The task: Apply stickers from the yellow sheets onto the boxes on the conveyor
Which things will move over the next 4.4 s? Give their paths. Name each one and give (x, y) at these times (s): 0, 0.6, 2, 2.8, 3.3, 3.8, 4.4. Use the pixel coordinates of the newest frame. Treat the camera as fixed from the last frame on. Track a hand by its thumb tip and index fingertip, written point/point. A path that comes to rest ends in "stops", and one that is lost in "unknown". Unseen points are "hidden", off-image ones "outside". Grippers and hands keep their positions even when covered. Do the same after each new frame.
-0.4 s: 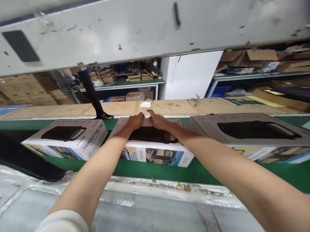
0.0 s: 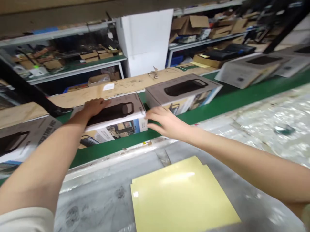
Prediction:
printed speaker box: (112, 121) (107, 127) (94, 127) (89, 128) (86, 129) (83, 131) (76, 136)
yellow sticker sheet: (182, 197) (187, 208) (172, 194) stops
left hand: (110, 101)/(105, 105) (189, 206)/(188, 193) (130, 110)/(122, 102) (127, 111)/(118, 103) (122, 113)/(119, 102) (121, 113)/(123, 112) (134, 124)/(123, 131)
right hand: (147, 123)/(143, 120) (192, 170)/(189, 179) (133, 106)/(136, 99) (119, 102)/(122, 104) (119, 105)/(119, 108) unknown

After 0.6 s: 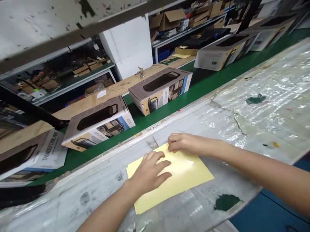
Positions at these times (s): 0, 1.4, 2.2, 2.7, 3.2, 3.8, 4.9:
printed speaker box: (98, 125) (91, 130) (87, 131) (84, 132) (81, 133) (74, 135) (74, 135)
yellow sticker sheet: (170, 175) (163, 171) (163, 171) (163, 171) (163, 171) (163, 171) (166, 172)
left hand: (171, 174)/(171, 166) (119, 110)/(112, 105) (116, 111)/(109, 106) (112, 113)/(108, 105) (112, 114)/(114, 113) (120, 120)/(113, 127) (177, 182)/(178, 168)
right hand: (171, 146)/(172, 155) (117, 105)/(119, 100) (109, 105)/(112, 106) (109, 108)/(110, 110) unknown

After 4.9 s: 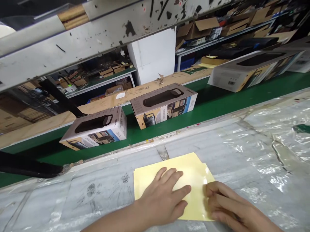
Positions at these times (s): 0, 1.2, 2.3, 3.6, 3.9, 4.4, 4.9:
printed speaker box: (164, 105) (159, 103) (152, 109) stops
yellow sticker sheet: (174, 187) (176, 180) (177, 189) (179, 184) (147, 170) stops
left hand: (186, 202)/(190, 187) (158, 112)/(158, 105) (201, 183)/(200, 167) (200, 184)/(196, 179) (121, 112)/(117, 111) (120, 114)/(120, 110) (118, 116)/(118, 112)
right hand: (208, 205)/(214, 218) (165, 109)/(161, 100) (206, 179)/(204, 184) (192, 136)/(199, 141) (135, 112)/(138, 107) (114, 113)/(113, 109) (120, 111)/(114, 114)

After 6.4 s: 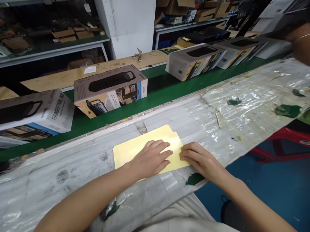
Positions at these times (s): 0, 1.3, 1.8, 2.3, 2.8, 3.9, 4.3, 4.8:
printed speaker box: (111, 91) (111, 91) (118, 99) (115, 101) (111, 102) (97, 98) (89, 101) (89, 101)
yellow sticker sheet: (149, 152) (122, 149) (122, 149) (122, 149) (122, 149) (122, 149) (151, 159) (151, 156)
left hand: (170, 163)/(172, 155) (129, 106)/(135, 104) (94, 80)/(97, 82) (91, 80)/(92, 83) (89, 81)/(90, 83) (94, 77)/(85, 83) (122, 98)/(120, 89) (162, 168)/(162, 148)
right hand: (185, 155)/(180, 158) (149, 100)/(151, 103) (97, 75)/(100, 69) (96, 77)/(93, 75) (98, 77)/(91, 74) (122, 104)/(120, 101) (176, 134)/(170, 137) (165, 139)/(163, 143)

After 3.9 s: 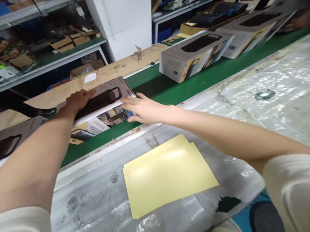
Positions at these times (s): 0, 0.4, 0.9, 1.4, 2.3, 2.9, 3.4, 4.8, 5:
printed speaker box: (99, 111) (91, 116) (91, 116) (91, 116) (91, 116) (81, 123) (76, 123) (73, 125) (73, 127)
yellow sticker sheet: (169, 174) (173, 179) (169, 179) (173, 189) (161, 187) (147, 183) stops
left hand: (93, 89)/(86, 95) (125, 113)/(122, 101) (183, 192)/(179, 166) (187, 197)/(180, 165) (187, 195)/(180, 171) (118, 96)/(108, 91) (114, 94)/(114, 90) (105, 102)/(94, 92) (102, 100)/(100, 94)
right hand: (126, 118)/(124, 114) (195, 150)/(188, 152) (183, 157)/(180, 159) (181, 158)/(184, 161) (192, 144)/(194, 146) (133, 91)/(136, 84) (113, 87)/(117, 81) (98, 95)/(102, 95) (99, 96)/(101, 99)

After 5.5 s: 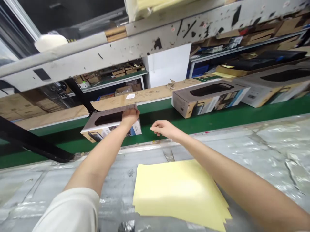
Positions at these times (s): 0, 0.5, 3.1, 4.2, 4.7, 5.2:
printed speaker box: (111, 124) (109, 122) (96, 130) stops
stack of yellow sticker sheets: (180, 193) (180, 193) (173, 206) (173, 187) (179, 186) (177, 186)
left hand: (137, 110)/(136, 114) (136, 113)/(132, 116) outside (144, 176)/(142, 165) (162, 174)/(158, 165) (153, 182)/(153, 164)
right hand: (149, 129)/(153, 130) (236, 197)/(233, 196) (180, 184)/(181, 165) (199, 166)/(193, 156) (178, 175)/(170, 165) (170, 188)/(163, 177)

